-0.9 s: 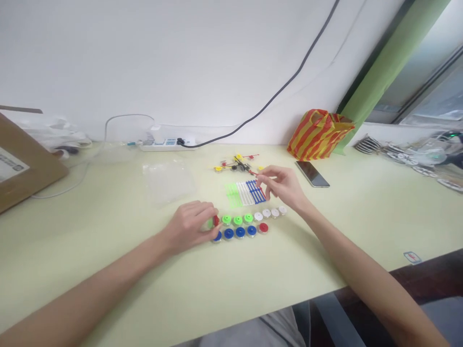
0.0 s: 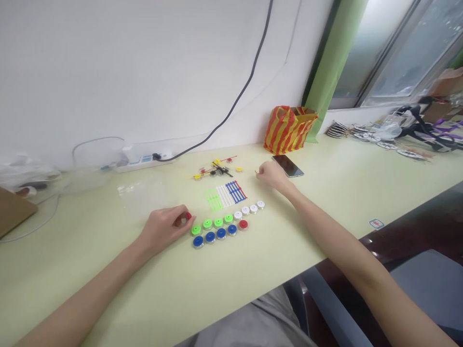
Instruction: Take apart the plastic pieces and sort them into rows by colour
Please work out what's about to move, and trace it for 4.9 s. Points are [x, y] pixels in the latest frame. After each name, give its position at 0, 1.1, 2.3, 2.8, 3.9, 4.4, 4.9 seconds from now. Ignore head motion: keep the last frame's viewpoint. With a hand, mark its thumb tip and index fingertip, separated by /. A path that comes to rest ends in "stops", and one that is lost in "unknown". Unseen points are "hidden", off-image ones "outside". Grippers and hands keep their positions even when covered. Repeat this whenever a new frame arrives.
red plastic stick: [257, 173] [253, 186] [245, 188] [244, 189] stops
red plastic disc: [186, 217] [187, 217] [188, 217] [189, 217] [191, 215] [199, 228] [227, 196]
left hand: [193, 217]/[183, 223] [193, 218]/[185, 223] [194, 218]/[185, 224] [194, 219]/[186, 224] [198, 219]/[191, 217] [206, 234]/[197, 229] [200, 227]/[204, 217]
right hand: [261, 177]/[262, 181] [259, 179]/[259, 181] [244, 186]/[244, 189] [241, 186]/[241, 188] [236, 182]/[233, 184] [202, 228]/[202, 231] [234, 202]/[234, 204]

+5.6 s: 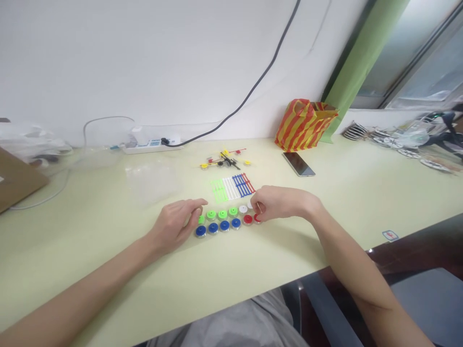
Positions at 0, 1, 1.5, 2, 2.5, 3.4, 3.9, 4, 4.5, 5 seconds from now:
red plastic stick: [238, 151] [233, 153] [198, 183] [210, 212] [213, 217] [251, 184] [261, 176] [261, 176] [271, 179] [268, 178]
red plastic disc: [237, 152] hidden hidden [208, 215] [209, 217] [199, 213] stops
left hand: [198, 211]/[207, 206] [193, 207]/[202, 202] [201, 215]/[198, 195] [209, 219]/[208, 215] [212, 225]/[208, 226] [201, 215]/[197, 215] [202, 215]/[200, 214] stops
right hand: [261, 219]/[265, 217] [241, 153]/[239, 155] [205, 188]/[212, 189] [200, 214]/[211, 216] [203, 218]/[212, 219] [260, 166]/[258, 162] [270, 173]/[264, 172] [269, 173]/[262, 172] [273, 175]/[270, 177] [271, 173]/[272, 175]

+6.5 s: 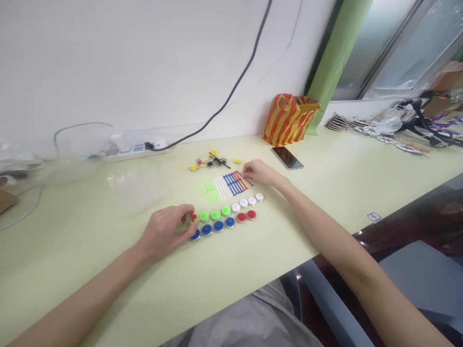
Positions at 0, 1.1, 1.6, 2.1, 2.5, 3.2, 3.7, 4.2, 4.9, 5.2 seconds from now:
red plastic disc: [193, 217] [193, 216] [194, 215] [198, 217] [197, 220] [264, 214] [258, 213] stops
left hand: [196, 218]/[193, 218] [196, 217]/[193, 217] [200, 220]/[193, 214] [205, 229]/[197, 218] [207, 231]/[199, 216] [190, 216]/[198, 207] [191, 217]/[199, 209] [190, 217]/[199, 209] [189, 217]/[196, 209] [186, 216]/[194, 207]
right hand: [244, 176]/[246, 178] [245, 175]/[250, 181] [206, 200]/[206, 200] [196, 223]/[198, 220] [198, 223]/[200, 223] [269, 214]/[268, 222] [257, 213]/[260, 215] [254, 215]/[263, 218] [210, 162]/[207, 162] [198, 164]/[196, 162]

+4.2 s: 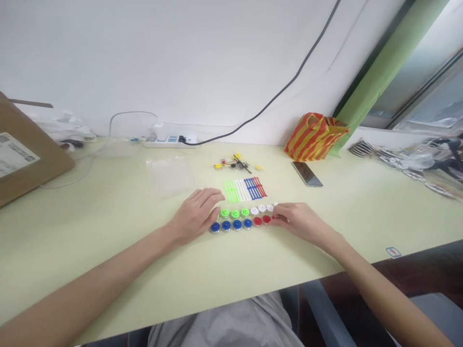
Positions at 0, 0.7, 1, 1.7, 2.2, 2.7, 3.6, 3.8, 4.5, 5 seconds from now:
red plastic stick: [224, 162] [224, 162] [223, 159] [219, 192] [224, 198] [222, 195] [222, 197] [224, 198] [227, 206] [249, 176]
red plastic disc: [223, 162] [223, 162] [222, 161] [219, 189] [224, 201] [221, 199] [222, 199] [224, 200] [225, 205] [215, 203]
left hand: [217, 208]/[226, 202] [216, 208]/[224, 202] [214, 206]/[222, 199] [209, 193]/[213, 178] [222, 204]/[224, 195] [218, 201]/[219, 199] [221, 200]/[225, 189] [224, 204]/[224, 197] [231, 213]/[225, 210] [221, 207]/[214, 208]
right hand: [271, 220]/[279, 224] [235, 162]/[231, 162] [222, 162]/[221, 160] [219, 185]/[217, 187] [230, 201]/[220, 202] [229, 199]/[220, 199] [228, 200]/[216, 197] [226, 202]/[218, 201] [224, 209]/[232, 208] [249, 184]/[250, 186]

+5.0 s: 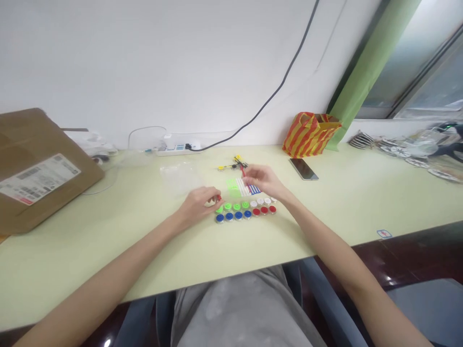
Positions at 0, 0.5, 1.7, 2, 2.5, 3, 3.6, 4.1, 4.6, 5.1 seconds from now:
red plastic stick: [243, 173] [266, 174] [269, 177] [270, 179] [265, 181] stops
red plastic disc: [218, 198] [206, 191] [206, 193] [207, 193] [207, 193] [207, 193] [208, 193] [223, 199] [222, 200] [296, 211]
left hand: [223, 201]/[218, 202] [210, 192]/[206, 194] [212, 195]/[206, 196] [212, 195]/[206, 196] [212, 195]/[206, 196] [212, 196]/[206, 197] [213, 195]/[207, 195] [227, 205]/[222, 200] [226, 206]/[220, 201] [210, 190]/[212, 179]
right hand: [244, 180]/[246, 182] [270, 176]/[269, 177] [272, 174]/[267, 174] [273, 177]/[270, 177] [265, 180]/[264, 182] [263, 180]/[262, 181] [265, 176]/[263, 178] [228, 199]/[225, 204] [226, 202]/[225, 204] [296, 209]/[299, 213]

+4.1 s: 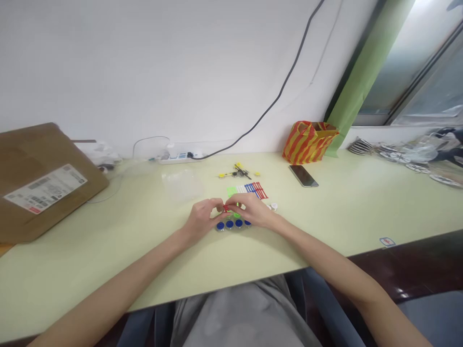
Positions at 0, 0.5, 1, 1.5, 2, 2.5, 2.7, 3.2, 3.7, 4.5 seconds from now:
red plastic disc: [224, 207] [224, 208] [297, 219] [283, 214] [282, 214] [281, 215] [281, 215] [281, 215] hidden hidden
yellow plastic disc: [257, 174] [257, 174] [257, 174] [257, 174] [257, 174] [257, 174] [257, 174] [267, 167] [233, 185] [228, 204]
yellow plastic stick: [257, 174] [257, 174] [257, 174] [257, 174] [257, 174] [257, 174] [257, 174] [267, 167] [234, 188] [229, 204]
left hand: [229, 212]/[223, 207] [227, 213]/[221, 209] [212, 198]/[214, 188] [213, 201]/[218, 190] [213, 201]/[218, 190] [212, 200]/[217, 190] [209, 199]/[215, 190] [210, 195]/[214, 186] [209, 192]/[211, 182] [230, 206]/[229, 203]
right hand: [229, 207]/[226, 211] [227, 210]/[226, 211] [297, 217]/[300, 220] [282, 210]/[286, 216] [287, 208]/[288, 215] [282, 194]/[281, 200] [266, 176]/[262, 173] [266, 167]/[265, 167] [235, 187]/[238, 187] [226, 207]/[229, 202]

